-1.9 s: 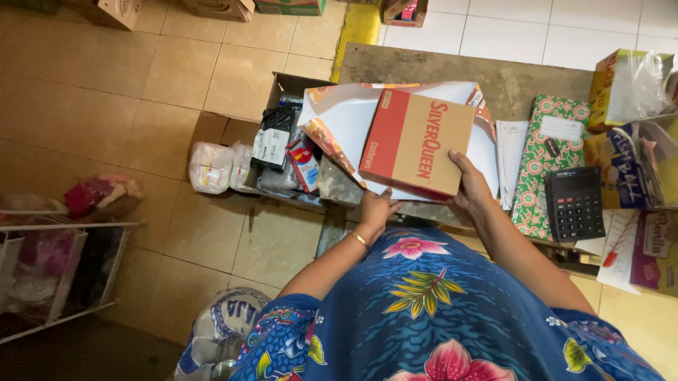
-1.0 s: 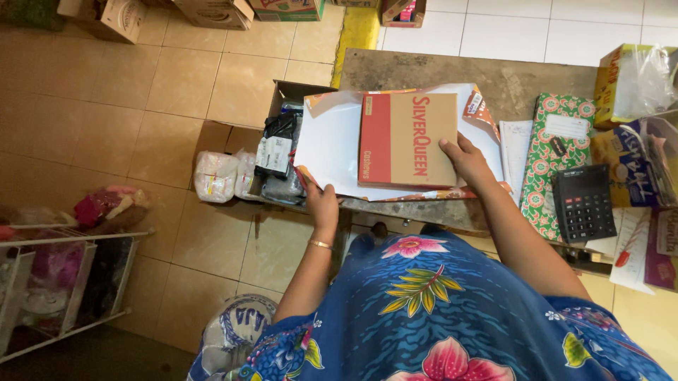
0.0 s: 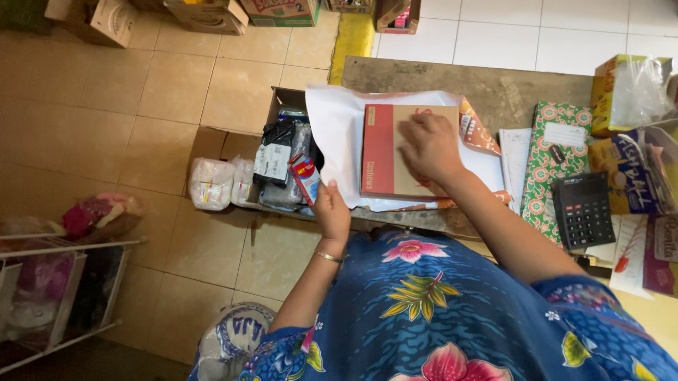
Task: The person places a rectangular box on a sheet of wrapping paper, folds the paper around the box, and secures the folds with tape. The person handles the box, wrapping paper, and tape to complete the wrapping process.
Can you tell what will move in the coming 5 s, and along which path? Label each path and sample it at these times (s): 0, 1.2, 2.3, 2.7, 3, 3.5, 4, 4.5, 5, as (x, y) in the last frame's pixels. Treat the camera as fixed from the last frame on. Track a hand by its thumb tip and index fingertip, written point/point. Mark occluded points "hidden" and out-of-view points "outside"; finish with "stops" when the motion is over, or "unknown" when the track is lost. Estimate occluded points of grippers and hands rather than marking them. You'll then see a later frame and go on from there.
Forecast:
SilverQueen cardboard box: (411, 150) (436, 149) (416, 147) (415, 156) (421, 160) (417, 156) (413, 153) (410, 158) (403, 159)
orange teddy bear wrapping paper sheet: (397, 148) (381, 151) (381, 139) (398, 138) (394, 137) (391, 136) (392, 131) (392, 133) (384, 137)
left hand: (334, 181)/(335, 185) (290, 174)/(292, 167) (453, 220)/(447, 217) (423, 241)/(422, 236) (418, 236)/(424, 225) (450, 208)/(450, 205) (431, 214)/(433, 205) (424, 214)/(415, 211) (392, 222)/(383, 220)
right hand: (401, 147)/(403, 123) (377, 150)/(380, 126) (490, 121)/(495, 128) (503, 148)/(496, 155) (495, 145)/(487, 154) (495, 140)/(486, 147) (494, 151)/(485, 159) (466, 186)/(469, 178) (457, 175)/(462, 164)

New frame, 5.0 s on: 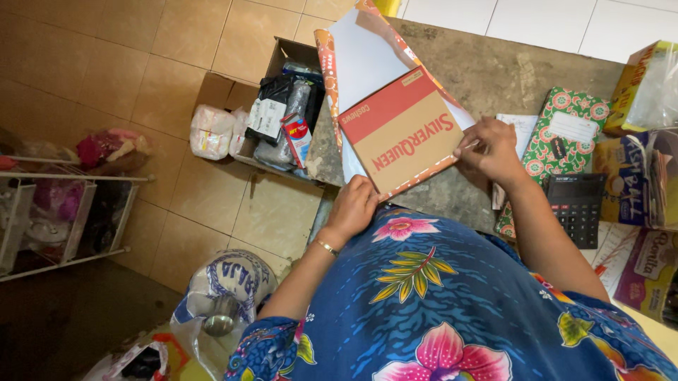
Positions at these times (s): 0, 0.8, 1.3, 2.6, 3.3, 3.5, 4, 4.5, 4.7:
SilverQueen cardboard box: (402, 132) (408, 138) (408, 139) (406, 172) (408, 143) (406, 142) (408, 143) stops
orange teddy bear wrapping paper sheet: (387, 106) (389, 106) (384, 106) (404, 128) (375, 111) stops
left hand: (380, 196)/(371, 193) (360, 129)/(347, 129) (319, 64)/(308, 51) (369, 176)/(383, 175) (323, 116)/(284, 95) (354, 144)/(339, 125) (383, 170)/(368, 152) (380, 165)/(368, 141) (377, 152)/(366, 127)
right hand: (457, 157)/(465, 147) (416, 168)/(423, 137) (417, 169)/(426, 137) (418, 165)/(440, 136) (419, 165)/(437, 135) (417, 164)/(436, 133) (435, 151)/(459, 125) (459, 146)/(465, 142) (463, 147)/(462, 145)

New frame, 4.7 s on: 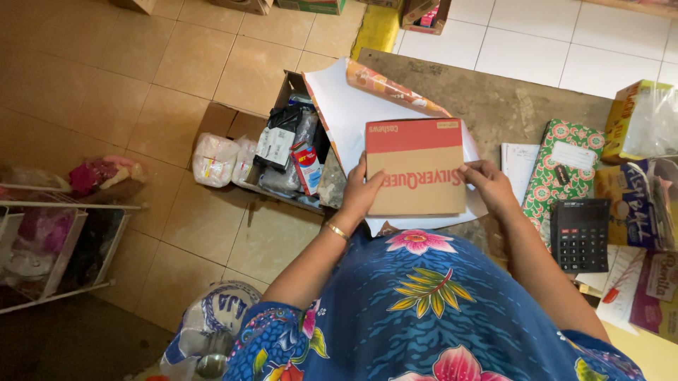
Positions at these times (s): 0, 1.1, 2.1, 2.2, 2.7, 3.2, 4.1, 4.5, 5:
SilverQueen cardboard box: (415, 167) (419, 147) (420, 153) (419, 152) (418, 156) (411, 144) stops
orange teddy bear wrapping paper sheet: (390, 140) (395, 133) (395, 135) (393, 135) (398, 137) (403, 135) (394, 130) (393, 122) (391, 119)
left hand: (384, 172)/(373, 149) (407, 120)/(399, 106) (410, 127)/(406, 108) (410, 127)/(404, 108) (412, 127)/(410, 105) (426, 233)/(425, 231) (401, 231)/(402, 225) (376, 215)/(378, 211) (371, 204)/(369, 203)
right hand: (464, 169)/(463, 167) (428, 198)/(428, 197) (486, 182)/(479, 185) (489, 180)/(483, 182) (478, 184)/(475, 179) (477, 181)/(477, 177) (433, 226)/(438, 204) (459, 188)/(464, 181) (466, 176)/(474, 171)

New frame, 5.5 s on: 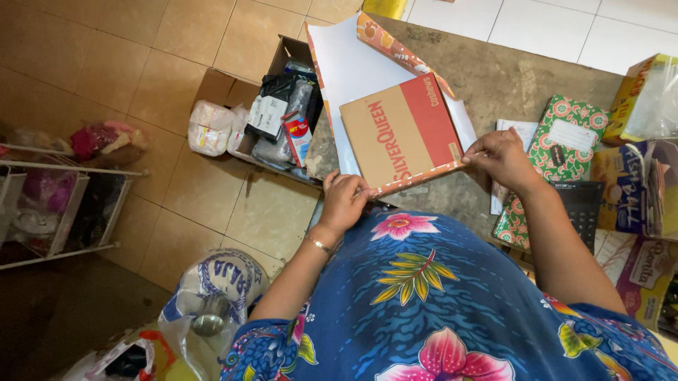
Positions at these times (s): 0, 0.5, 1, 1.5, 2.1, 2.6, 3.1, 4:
SilverQueen cardboard box: (403, 132) (403, 135) (407, 143) (405, 139) (402, 142) (402, 137) (404, 137) (409, 146)
orange teddy bear wrapping paper sheet: (387, 106) (386, 108) (392, 113) (392, 110) (387, 106) (393, 105) (398, 103) (402, 95)
left hand: (372, 191)/(364, 191) (376, 196)/(370, 167) (408, 174)/(397, 94) (422, 157)/(409, 91) (420, 151)/(411, 91) (416, 147)/(407, 89) (416, 146)/(408, 88) (416, 139)/(407, 96)
right hand: (466, 162)/(472, 160) (465, 167)/(469, 145) (467, 173)/(468, 130) (465, 183)/(464, 149) (399, 62)/(396, 20) (405, 76)/(405, 30) (427, 57)/(438, 12) (471, 40)/(464, 49)

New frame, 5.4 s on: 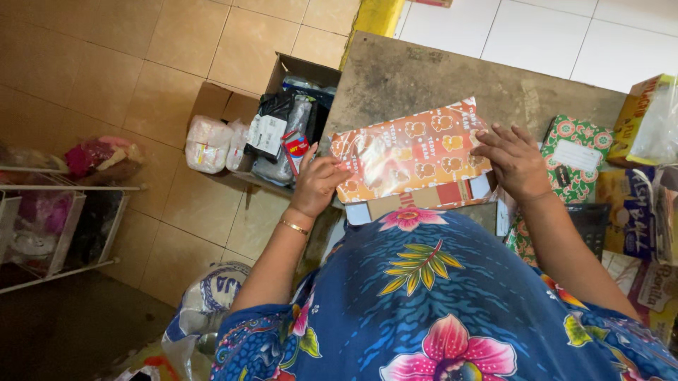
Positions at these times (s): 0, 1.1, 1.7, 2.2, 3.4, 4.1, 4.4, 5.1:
SilverQueen cardboard box: (413, 185) (424, 191) (425, 188) (417, 196) (441, 192) (449, 183) (445, 178) (438, 175)
orange teddy bear wrapping paper sheet: (408, 153) (441, 175) (435, 180) (424, 186) (454, 190) (510, 193) (499, 180) (496, 175)
left hand: (341, 177)/(351, 175) (436, 188)/(443, 146) (425, 196)/(440, 177) (362, 130)/(413, 134) (444, 211)/(446, 151) (444, 205)/(454, 164) (437, 199)/(448, 164) (436, 195)/(443, 159)
right hand: (488, 157)/(477, 152) (466, 224)/(472, 205) (464, 203)/(470, 199) (459, 203)/(445, 181) (467, 204)/(454, 178) (506, 213)/(510, 197) (557, 207)/(562, 194) outside

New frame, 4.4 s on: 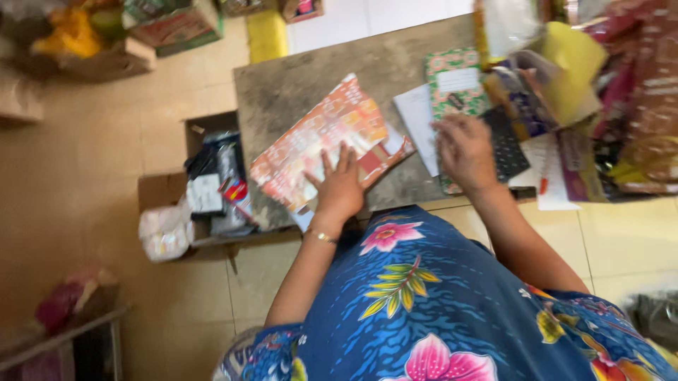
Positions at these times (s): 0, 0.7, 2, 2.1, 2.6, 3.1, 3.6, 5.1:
SilverQueen cardboard box: (352, 164) (346, 165) (313, 207) (313, 207) hidden hidden hidden hidden
orange teddy bear wrapping paper sheet: (326, 151) (327, 148) (245, 198) stops
orange teddy bear wrapping paper sheet: (654, 106) outside (362, 132) (359, 135) (354, 123) (354, 127) (355, 125) (254, 129)
left hand: (357, 184)/(350, 151) (356, 181)/(345, 150) (357, 163)/(353, 150) (351, 162)/(349, 149) (332, 159)/(330, 146) (322, 160)/(315, 142) (315, 159)/(311, 143) (283, 153)/(287, 141)
right hand: (443, 139)/(437, 127) (623, 121)/outside (392, 138)/(383, 123) (394, 136)/(393, 105) (402, 131)/(405, 118) (413, 131)/(417, 108) (426, 119)/(429, 117) (407, 134)/(402, 132)

